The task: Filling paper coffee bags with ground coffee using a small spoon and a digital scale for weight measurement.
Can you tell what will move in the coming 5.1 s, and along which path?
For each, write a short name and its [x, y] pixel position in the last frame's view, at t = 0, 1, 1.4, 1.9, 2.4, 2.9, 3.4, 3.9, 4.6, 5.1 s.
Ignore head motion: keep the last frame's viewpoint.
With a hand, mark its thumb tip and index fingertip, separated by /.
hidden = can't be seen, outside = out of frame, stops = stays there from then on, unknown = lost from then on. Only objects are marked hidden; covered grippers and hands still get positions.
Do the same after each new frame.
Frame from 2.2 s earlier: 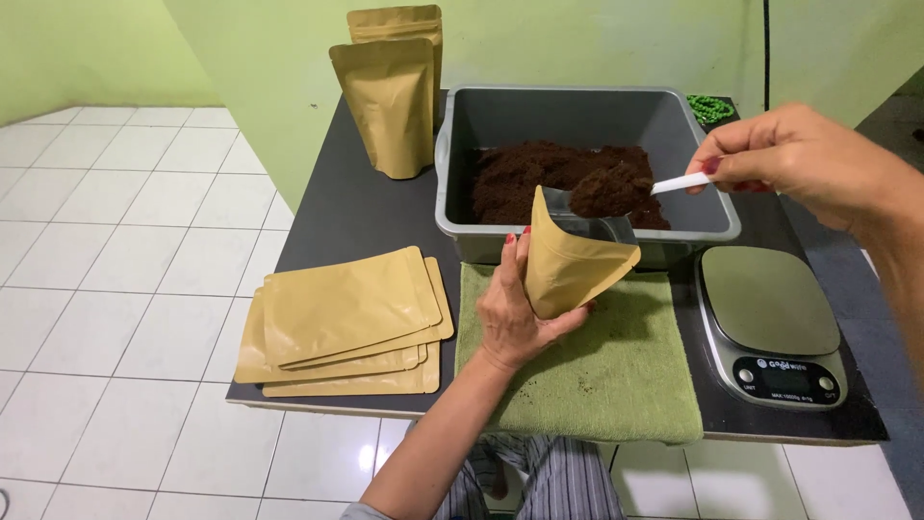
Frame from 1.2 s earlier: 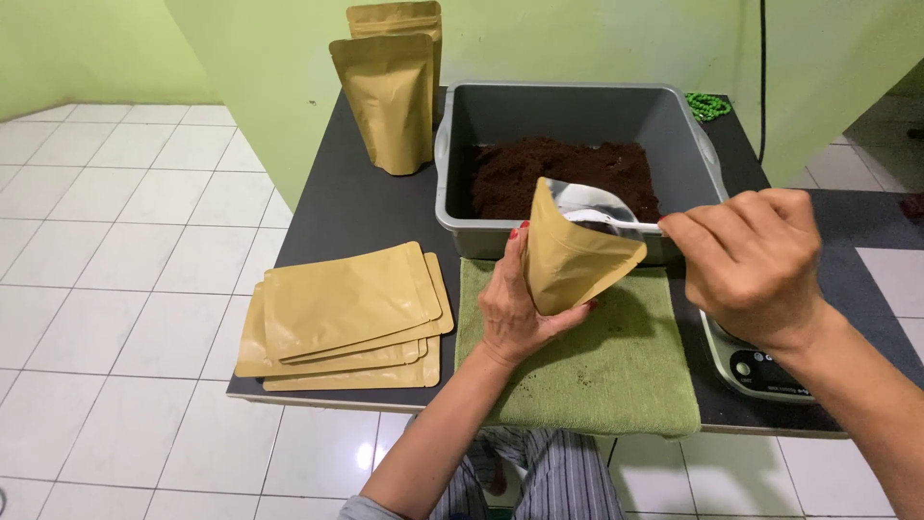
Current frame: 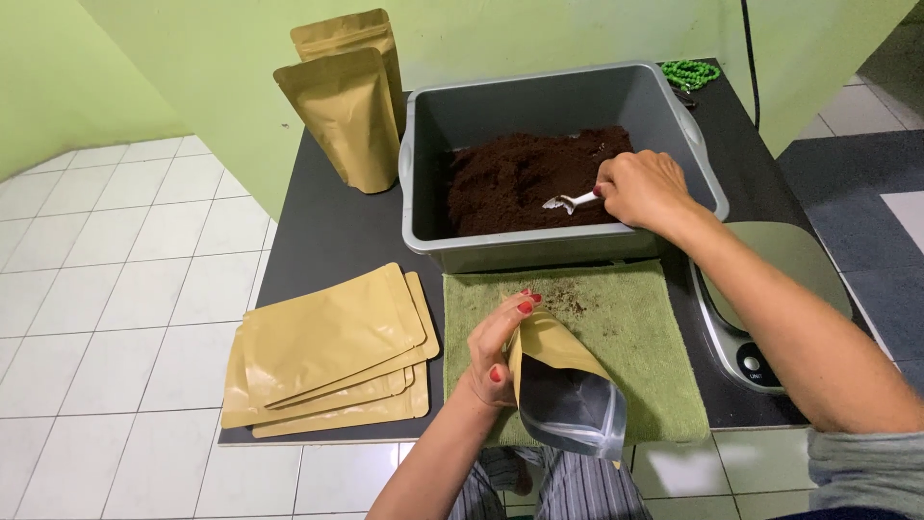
open kraft paper coffee pouch: [566, 381] [543, 286] [546, 285] [541, 286] [540, 304] [545, 297] [565, 319] [574, 301] [567, 302] [567, 304]
small white plastic spoon: [582, 199] [627, 136] [638, 191] [580, 249] [622, 194] [637, 205] [651, 216] stops
left hand: [488, 372]/[521, 316] [575, 329]/[485, 278] [573, 327]/[478, 276] [572, 333]/[480, 276] [501, 317]/[470, 260] [498, 305]/[501, 283] [504, 340]/[504, 331] [508, 348]/[513, 345] [504, 350]/[504, 323] [507, 347]/[509, 346]
right hand: [606, 185]/[608, 192] [683, 133]/[673, 141] [701, 179]/[693, 202] [632, 251]/[627, 267] [659, 187]/[654, 195] [558, 378]/[569, 344] [600, 338]/[601, 336] [602, 345]/[599, 347] [601, 345]/[598, 334] [607, 349]/[606, 362]

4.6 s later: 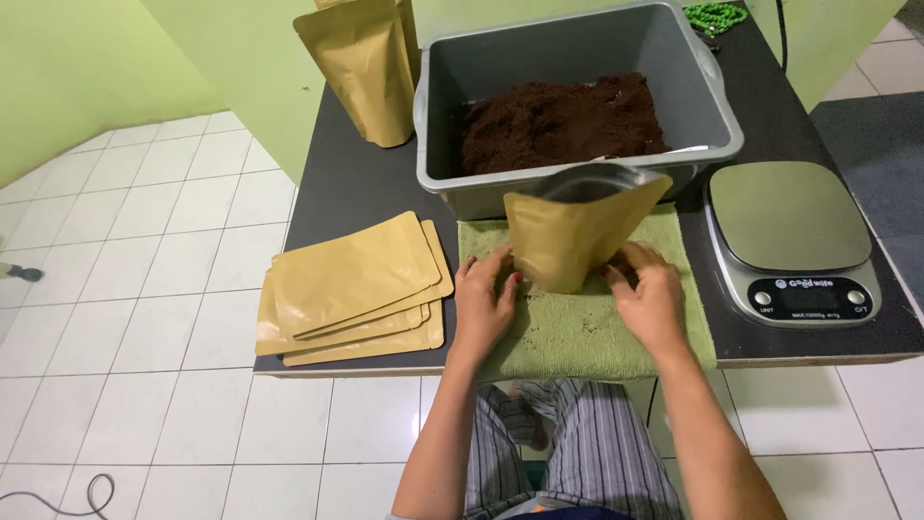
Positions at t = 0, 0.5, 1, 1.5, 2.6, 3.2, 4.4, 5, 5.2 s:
open kraft paper coffee pouch: [575, 228] [573, 225] [569, 239] [569, 240] [577, 244] [591, 291] [573, 231] [579, 234] [577, 241]
small white plastic spoon: [668, 152] [668, 152] [668, 152] [668, 152] [668, 152] [668, 152] [624, 109] [636, 105] [636, 105]
left hand: [515, 276]/[515, 251] [517, 267]/[518, 267] [514, 282]/[516, 271] [516, 266]/[520, 254] [522, 247]/[525, 246] [529, 288]/[533, 295] [515, 254]/[517, 241] [514, 255]/[514, 250] [514, 262]/[518, 262]
right hand: [607, 269]/[604, 258] [612, 268]/[610, 278] [601, 284]/[606, 284] [607, 273]/[607, 271] [652, 73]/[657, 77] [652, 126]/[670, 116] [638, 59]/[637, 44] [614, 268]/[608, 256] [612, 263]/[612, 274]

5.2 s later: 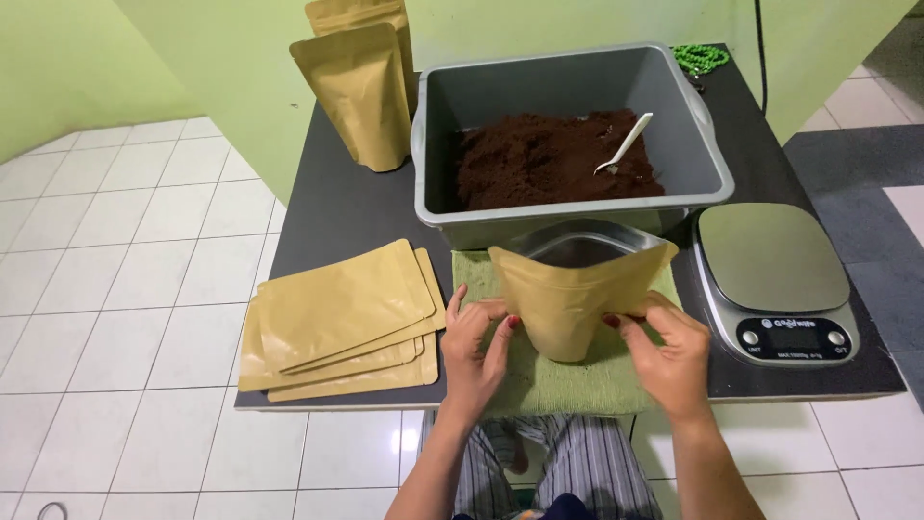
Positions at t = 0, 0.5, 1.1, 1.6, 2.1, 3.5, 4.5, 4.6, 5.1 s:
open kraft paper coffee pouch: [575, 292] [580, 318] [576, 325] [577, 307] [577, 309] [586, 321] [579, 316] [577, 324] [572, 322]
left hand: [511, 311]/[515, 310] [517, 316]/[520, 309] [519, 298]/[520, 291] [521, 333]/[521, 328] [516, 339]/[516, 335] [519, 351]/[518, 351] stops
right hand: [609, 315]/[609, 326] [631, 317]/[632, 320] [641, 289]/[641, 290] [606, 332]/[607, 336] [612, 338]/[608, 343] [621, 347]/[618, 356] [610, 355]/[611, 363] [611, 357]/[613, 363] [609, 350]/[602, 354]

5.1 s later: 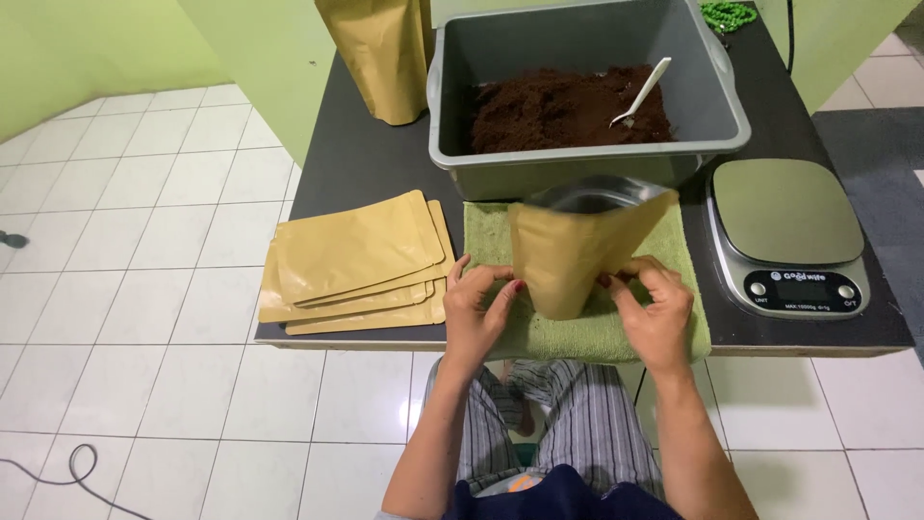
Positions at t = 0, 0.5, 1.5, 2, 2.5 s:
open kraft paper coffee pouch: [577, 248] [568, 238] [574, 239] [579, 237] [581, 228]
left hand: [519, 282]/[519, 277] [514, 263]/[514, 259] [525, 230]/[522, 217] [541, 223]/[531, 221] [524, 232]/[521, 227]
right hand: [613, 275]/[606, 278] [607, 251]/[601, 255] [626, 218]/[626, 226] [624, 210]/[628, 218] [629, 227]/[631, 233]

